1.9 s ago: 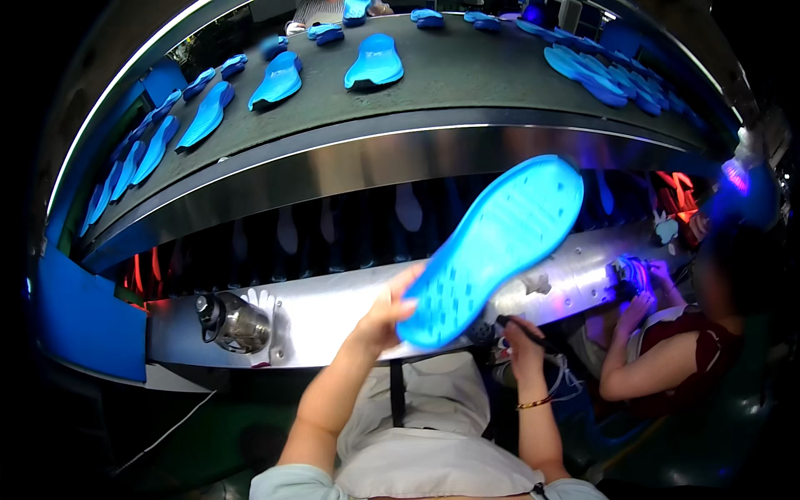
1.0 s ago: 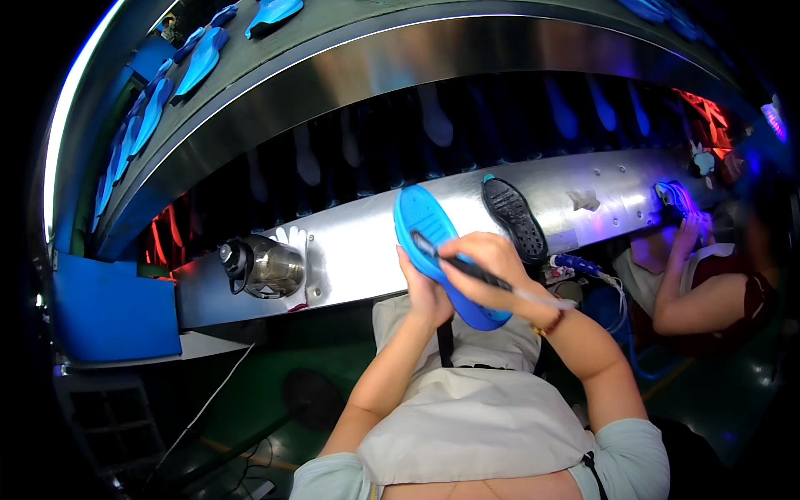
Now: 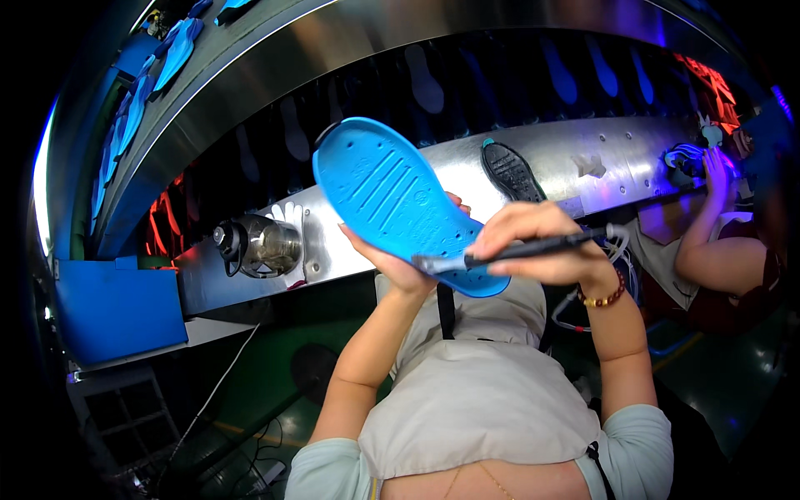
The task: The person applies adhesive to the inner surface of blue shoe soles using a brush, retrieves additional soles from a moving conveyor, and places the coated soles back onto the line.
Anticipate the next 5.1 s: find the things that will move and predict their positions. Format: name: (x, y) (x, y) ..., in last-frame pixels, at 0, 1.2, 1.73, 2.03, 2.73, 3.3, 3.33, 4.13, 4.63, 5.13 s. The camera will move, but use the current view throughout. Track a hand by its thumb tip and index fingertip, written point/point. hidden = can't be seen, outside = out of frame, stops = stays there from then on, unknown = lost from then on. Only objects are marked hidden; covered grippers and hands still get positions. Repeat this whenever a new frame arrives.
blue shoe sole: (406, 210) (481, 177) (475, 236) (452, 227) (412, 227) (389, 206) (389, 206) (419, 135) (485, 206) (466, 239)
black glue brush with hose: (506, 252) (511, 258) (541, 253) (538, 236) (510, 305) (524, 292) (520, 286) (507, 245) (517, 265) (545, 244)
left hand: (338, 227)/(422, 179) (423, 200)/(460, 187) (427, 216)/(455, 229) (382, 215)/(423, 218) (345, 203)/(412, 176) (305, 194)/(380, 147) (304, 191)/(381, 144) (368, 176)/(404, 146) (435, 178)/(467, 186) (443, 203)/(452, 222)
right hand: (494, 271)/(483, 254) (496, 274)/(482, 260) (532, 275)/(516, 265) (531, 259)/(518, 241) (492, 299)/(483, 291) (508, 310)/(495, 298) (509, 293)/(497, 279) (499, 252)/(485, 235) (510, 275)/(492, 264) (538, 259)/(524, 250)

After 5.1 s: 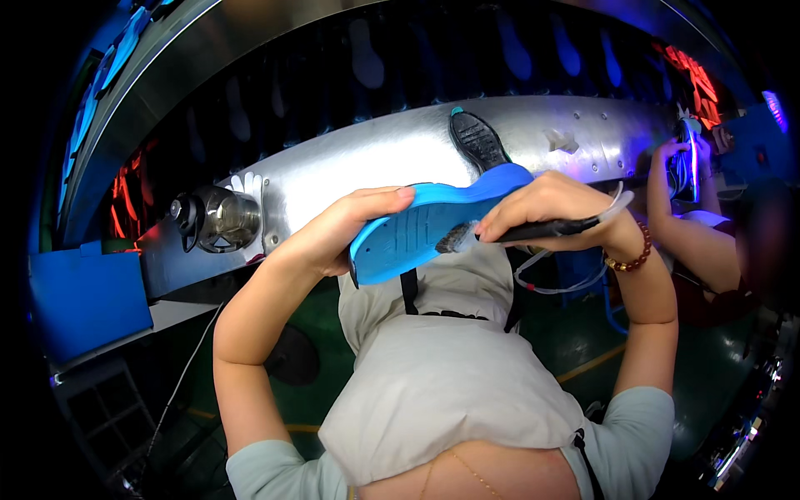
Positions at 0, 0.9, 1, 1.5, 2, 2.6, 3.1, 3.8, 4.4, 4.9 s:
blue shoe sole: (435, 222) (448, 109) (441, 10) outside outside outside outside outside outside hidden
blue shoe sole: hidden hidden hidden hidden hidden outside hidden (452, 122) (445, 191) (421, 194)
black glue brush with hose: (519, 231) (566, 200) (567, 197) (564, 187) (558, 163) (544, 161) (567, 170) (574, 172) (579, 175) (533, 190)
left hand: (412, 185)/(422, 203) (363, 110)/(411, 108) (329, 15)/(402, 6) outside outside unknown
right hand: (511, 246)/(497, 237) (568, 196)/(550, 193) (572, 191)/(557, 186) (568, 181)/(553, 178) (562, 158)/(546, 153) (544, 152)/(527, 151) (563, 157)/(547, 154) (568, 160)/(564, 153) (566, 167)/(563, 156) (528, 182)/(522, 169)

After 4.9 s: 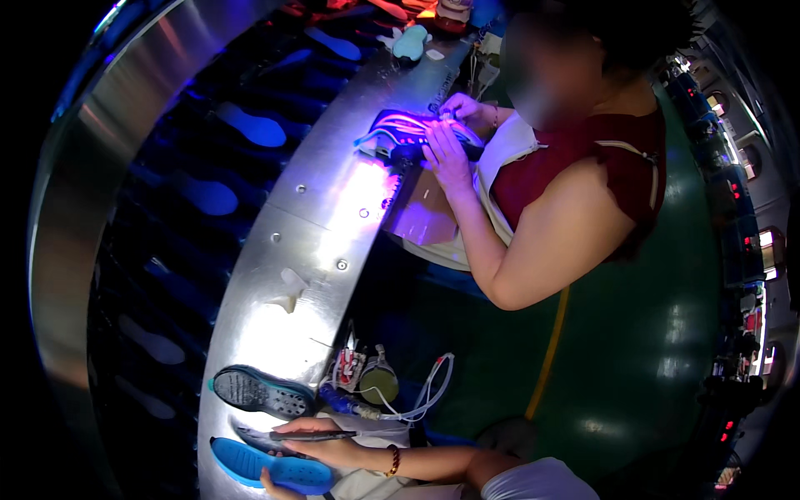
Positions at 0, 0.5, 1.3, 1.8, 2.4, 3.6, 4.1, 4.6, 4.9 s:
blue shoe sole: (271, 466) (274, 465) (256, 476) outside outside outside outside outside (250, 497)
black glue brush with hose: (300, 436) (298, 424) (221, 459) outside outside outside outside outside outside
left hand: (262, 469)/(272, 452) (265, 467)/(274, 450) (225, 491)/(233, 457) outside/(218, 477) outside outside outside outside outside/(215, 472)
right hand: (289, 445)/(276, 432) (288, 432)/(278, 419) (218, 469)/(210, 460) outside outside outside outside outside outside

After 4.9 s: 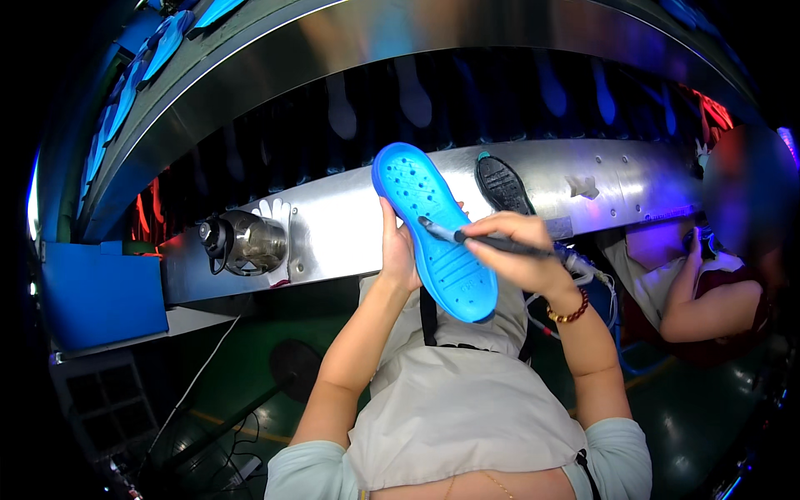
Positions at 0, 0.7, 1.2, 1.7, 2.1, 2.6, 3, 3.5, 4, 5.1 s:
blue shoe sole: (434, 231) (393, 211) (425, 170) (437, 149) (485, 227) (469, 244) (474, 227) outside outside outside
black glue brush with hose: (488, 241) (499, 310) (493, 286) (508, 265) (517, 314) (555, 272) (570, 183) (583, 240) (575, 233) (566, 238)
left hand: (374, 200)/(437, 186) (320, 193)/(396, 162) (369, 204)/(416, 176) (370, 188)/(416, 165) (441, 198)/(469, 211) (446, 221)/(456, 230) (446, 209)/(480, 213) outside outside outside
right hand: (478, 252)/(472, 240) (491, 314)/(480, 298) (480, 289)/(473, 272) (491, 292)/(482, 273) (507, 312)/(489, 306) (540, 285)/(526, 272) (558, 190)/(552, 180) (588, 238)/(577, 228) (578, 231)/(562, 221) (561, 236)/(557, 223)

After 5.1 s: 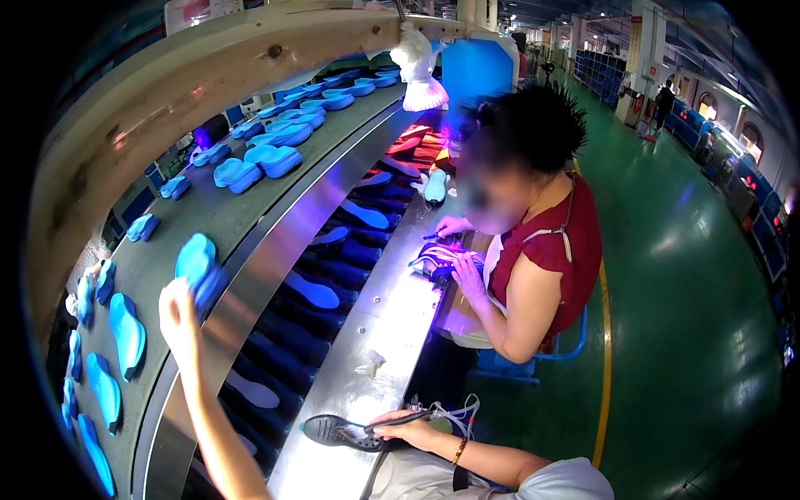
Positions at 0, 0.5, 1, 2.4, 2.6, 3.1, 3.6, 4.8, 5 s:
blue shoe sole: (195, 264) (302, 480) (323, 482) (288, 487) (271, 492) (251, 494) (233, 465) (305, 494) (299, 497)
black glue brush with hose: (385, 424) (383, 419) (330, 450) (319, 475) (341, 480) (360, 491) (325, 480) (343, 475) (371, 495)
left hand: (188, 297)/(187, 298) (268, 493)/(317, 475) (286, 489)/(322, 459) outside/(277, 465) outside/(262, 466) outside/(238, 470) outside/(252, 459) outside/(300, 493) outside
right hand: (379, 430)/(370, 423) (373, 422)/(367, 416) (327, 452)/(316, 448) (332, 495)/(316, 489) (342, 495)/(327, 492) outside/(346, 499) (331, 486)/(317, 481) (362, 490)/(343, 491) outside

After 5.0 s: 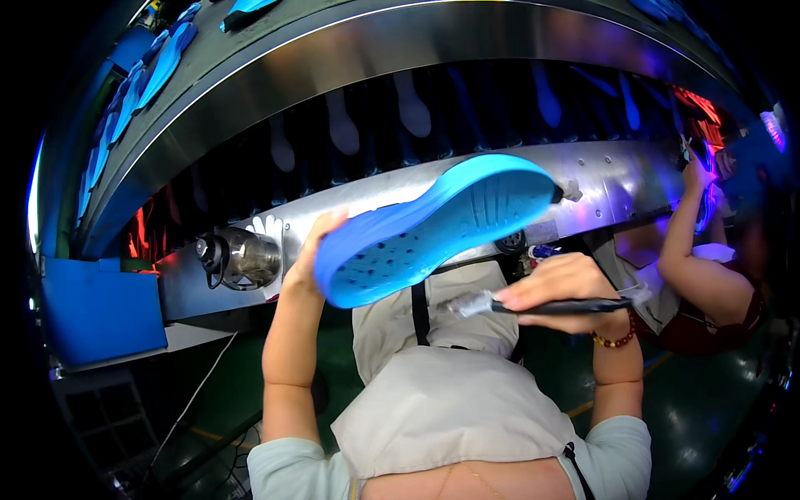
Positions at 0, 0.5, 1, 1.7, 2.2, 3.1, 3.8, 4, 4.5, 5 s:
blue shoe sole: (434, 230) (402, 226) (383, 214) (416, 149) (429, 133) (462, 248) (458, 199) (449, 192) (430, 193) outside
black glue brush with hose: (540, 306) (479, 318) (500, 261) (486, 264) (503, 299) (554, 271) (501, 229) (498, 226) (498, 239) (539, 242)
left hand: (339, 206)/(384, 209) (336, 201)/(410, 180) (301, 191)/(383, 157) (359, 189)/(414, 153) (361, 160)/(420, 140) (434, 223)/(440, 235) (406, 197)/(441, 200) (398, 196)/(433, 195) (395, 198)/(422, 197) outside
right hand: (521, 321)/(516, 307) (470, 309)/(465, 304) (483, 274)/(475, 254) (479, 276)/(475, 255) (478, 307)/(469, 294) (536, 278)/(522, 268) (490, 231)/(479, 225) (487, 222)/(478, 216) (466, 228)/(463, 215) (530, 233)/(529, 225)

